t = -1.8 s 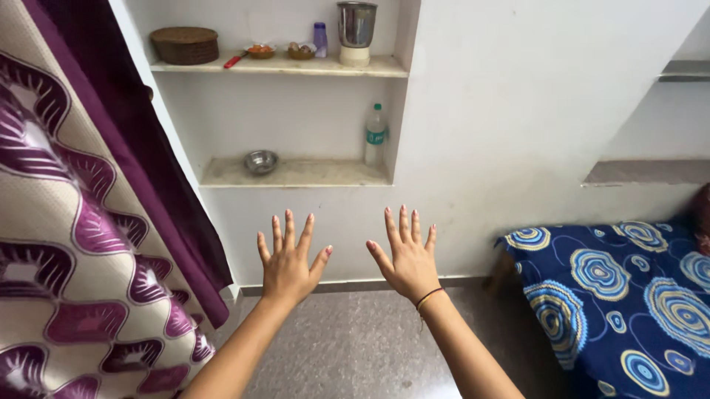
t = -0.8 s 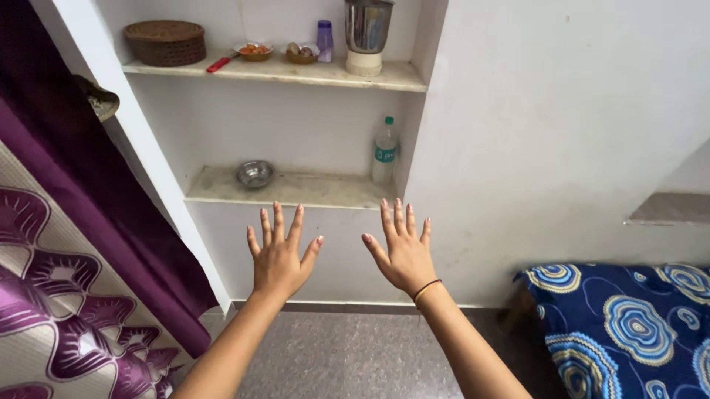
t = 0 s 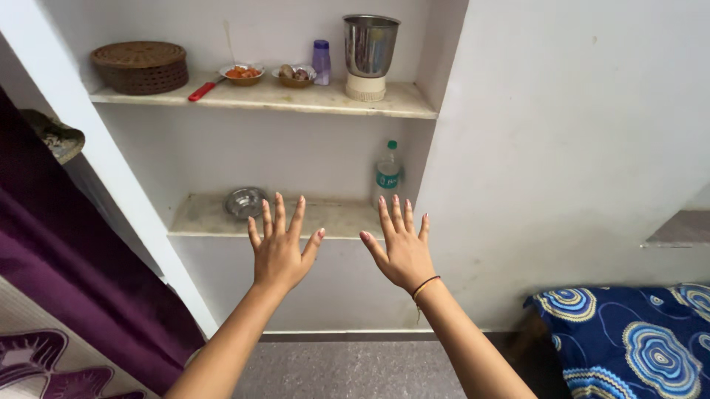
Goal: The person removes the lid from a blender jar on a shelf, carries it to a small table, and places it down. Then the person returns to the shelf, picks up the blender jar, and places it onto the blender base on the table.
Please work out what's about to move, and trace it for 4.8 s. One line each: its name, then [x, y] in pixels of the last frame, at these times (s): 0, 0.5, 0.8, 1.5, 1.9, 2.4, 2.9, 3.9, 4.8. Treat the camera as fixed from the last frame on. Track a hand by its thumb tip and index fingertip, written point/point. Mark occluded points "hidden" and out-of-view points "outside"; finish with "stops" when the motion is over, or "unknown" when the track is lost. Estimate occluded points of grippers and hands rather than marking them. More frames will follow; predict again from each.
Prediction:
left hand: [321, 234]/[300, 199] [327, 197]/[311, 165] [333, 182]/[317, 149] [341, 140]/[326, 106] [345, 119]/[329, 84] [353, 91]/[339, 54] [360, 67]/[346, 29] [368, 52]/[349, 10] [368, 47]/[333, 11]
right hand: [363, 236]/[384, 199] [362, 195]/[382, 164] [362, 181]/[381, 153] [360, 137]/[376, 109] [361, 114]/[377, 85] [364, 84]/[383, 54] [368, 64]/[394, 34] [369, 40]/[399, 17] [382, 33]/[402, 25]

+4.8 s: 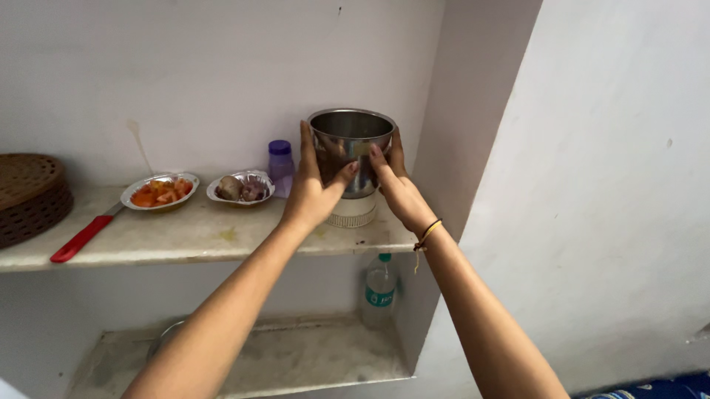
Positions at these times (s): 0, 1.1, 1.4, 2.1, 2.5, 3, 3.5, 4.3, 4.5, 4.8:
steel blender jar with cream base: [352, 164] [350, 179] [342, 193] [334, 236] [356, 269] [401, 324] [483, 396] outside outside outside
left hand: [354, 166]/[297, 118] [353, 182]/[287, 133] [345, 199]/[275, 149] [323, 249]/[265, 199] [341, 281]/[286, 227] [384, 353]/[335, 280] outside/[414, 338] outside outside outside
right hand: [378, 150]/[399, 127] [398, 149]/[379, 144] [399, 172]/[394, 144] [392, 220]/[388, 186] [421, 262]/[414, 224] [462, 334]/[461, 282] outside/[561, 360] outside outside outside

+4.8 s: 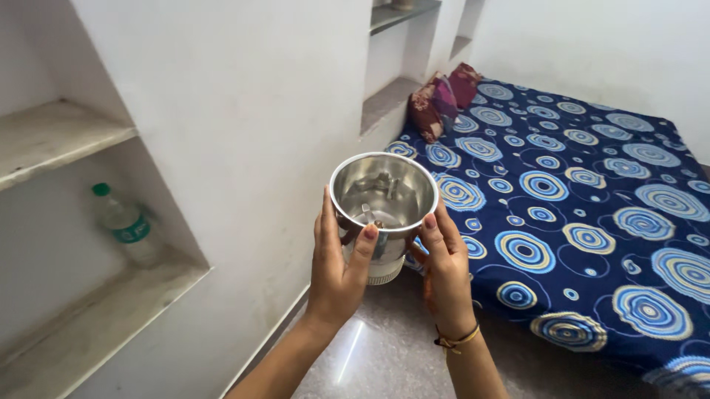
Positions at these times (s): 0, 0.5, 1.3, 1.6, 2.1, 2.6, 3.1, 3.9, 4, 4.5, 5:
steel blender jar with cream base: [383, 215] [452, 225] [578, 252] [609, 267] [688, 321] outside outside outside outside outside outside
left hand: [369, 232]/[327, 188] [442, 235]/[396, 186] [565, 258]/[523, 198] [593, 271]/[557, 206] [661, 319]/[636, 241] outside outside outside outside outside outside
right hand: [430, 219]/[427, 192] [500, 230]/[498, 204] [636, 276]/[638, 246] [674, 292]/[680, 261] outside outside outside outside outside outside outside

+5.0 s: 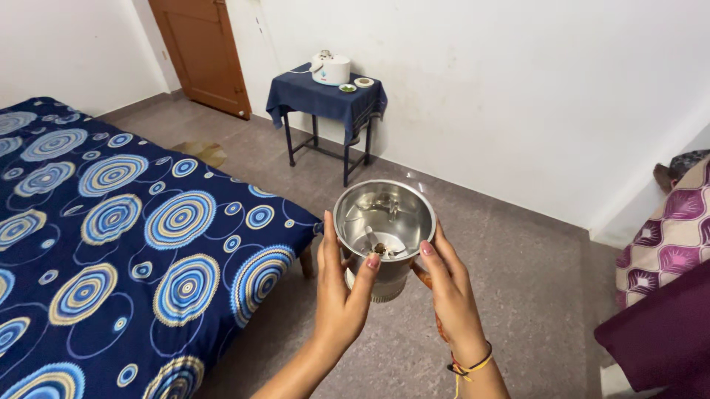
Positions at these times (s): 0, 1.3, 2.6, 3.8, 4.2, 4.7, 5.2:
steel blender jar with cream base: [384, 237] [430, 150] [423, 93] [441, 71] [445, 71] [439, 69] [423, 55]
left hand: [374, 259]/[325, 212] [423, 158]/[388, 132] [418, 96]/[394, 78] [438, 74]/[415, 61] [443, 74]/[419, 62] [438, 72]/[415, 61] [421, 57]/[402, 48]
right hand: [429, 244]/[427, 215] [462, 151]/[459, 138] [447, 94]/[448, 88] [462, 69]/[460, 64] [465, 69]/[462, 65] [457, 69]/[455, 65] [439, 54]/[438, 50]

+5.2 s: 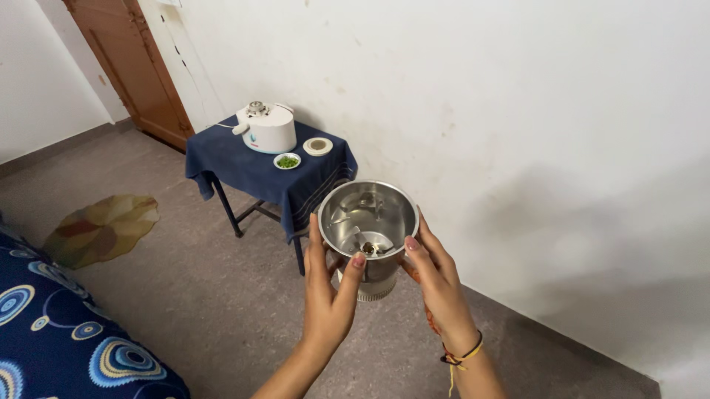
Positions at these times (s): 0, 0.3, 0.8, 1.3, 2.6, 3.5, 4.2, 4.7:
steel blender jar with cream base: [368, 237] [348, 207] [337, 185] [336, 155] [306, 110] [293, 96] [288, 76] [283, 69]
left hand: [358, 256]/[312, 216] [340, 221]/[299, 189] [328, 195]/[295, 171] [329, 164]/[297, 145] [302, 116]/[276, 105] [288, 98]/[267, 88] [283, 76]/[265, 67] [280, 71]/[261, 63]
right hand: [412, 240]/[413, 210] [386, 207]/[388, 186] [368, 186]/[372, 168] [363, 153]/[364, 140] [327, 108]/[328, 100] [312, 97]/[315, 91] [305, 76]/[306, 72] [299, 69]/[300, 65]

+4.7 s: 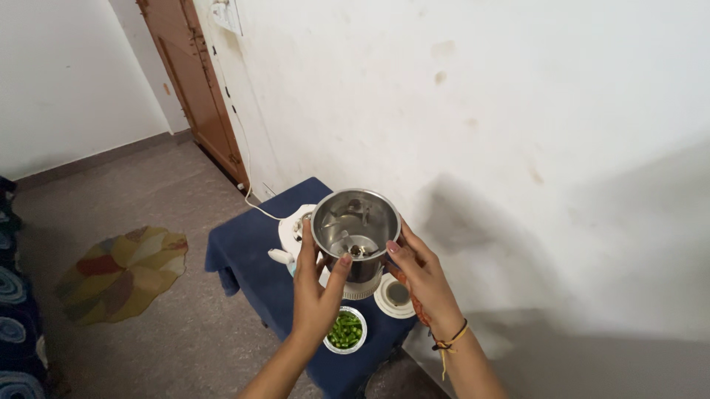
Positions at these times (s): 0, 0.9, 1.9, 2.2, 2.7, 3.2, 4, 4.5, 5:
steel blender jar with cream base: [355, 239] [348, 227] [348, 224] [348, 223] [348, 221] [348, 221] [355, 222] stops
left hand: [346, 256]/[305, 218] [334, 233]/[311, 204] [337, 227]/[315, 199] [336, 226]/[315, 199] [335, 224]/[314, 197] [336, 226]/[314, 199] [335, 229]/[316, 201] [329, 232]/[313, 208] [325, 240]/[310, 215]
right hand: [393, 244]/[393, 217] [372, 229]/[378, 213] [368, 228]/[375, 214] [367, 228]/[374, 214] [365, 224]/[372, 213] [366, 225]/[372, 214] [371, 228]/[379, 216] [379, 232]/[389, 223] [384, 244]/[392, 235]

